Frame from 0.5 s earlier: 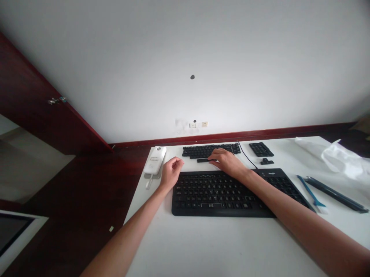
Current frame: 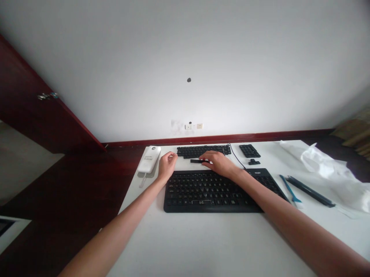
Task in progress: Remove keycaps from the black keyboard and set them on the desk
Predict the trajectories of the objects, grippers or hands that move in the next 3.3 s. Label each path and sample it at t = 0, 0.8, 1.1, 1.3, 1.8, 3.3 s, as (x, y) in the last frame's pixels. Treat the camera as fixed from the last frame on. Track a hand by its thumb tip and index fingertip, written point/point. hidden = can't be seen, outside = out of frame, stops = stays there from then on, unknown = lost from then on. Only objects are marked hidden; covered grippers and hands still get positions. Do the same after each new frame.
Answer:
long black spacebar keycap: (200, 161) (203, 199) (201, 201) (200, 201) (200, 202) (201, 205)
left hand: (177, 155)/(177, 159) (180, 158)/(180, 164) (181, 159)/(180, 164) (181, 159)/(180, 164) (191, 175)/(186, 179) (197, 204)/(186, 193)
right hand: (203, 163)/(200, 161) (210, 200)/(204, 198) (207, 201)/(202, 201) (207, 203)/(202, 201) (208, 203)/(203, 201) (206, 208)/(209, 193)

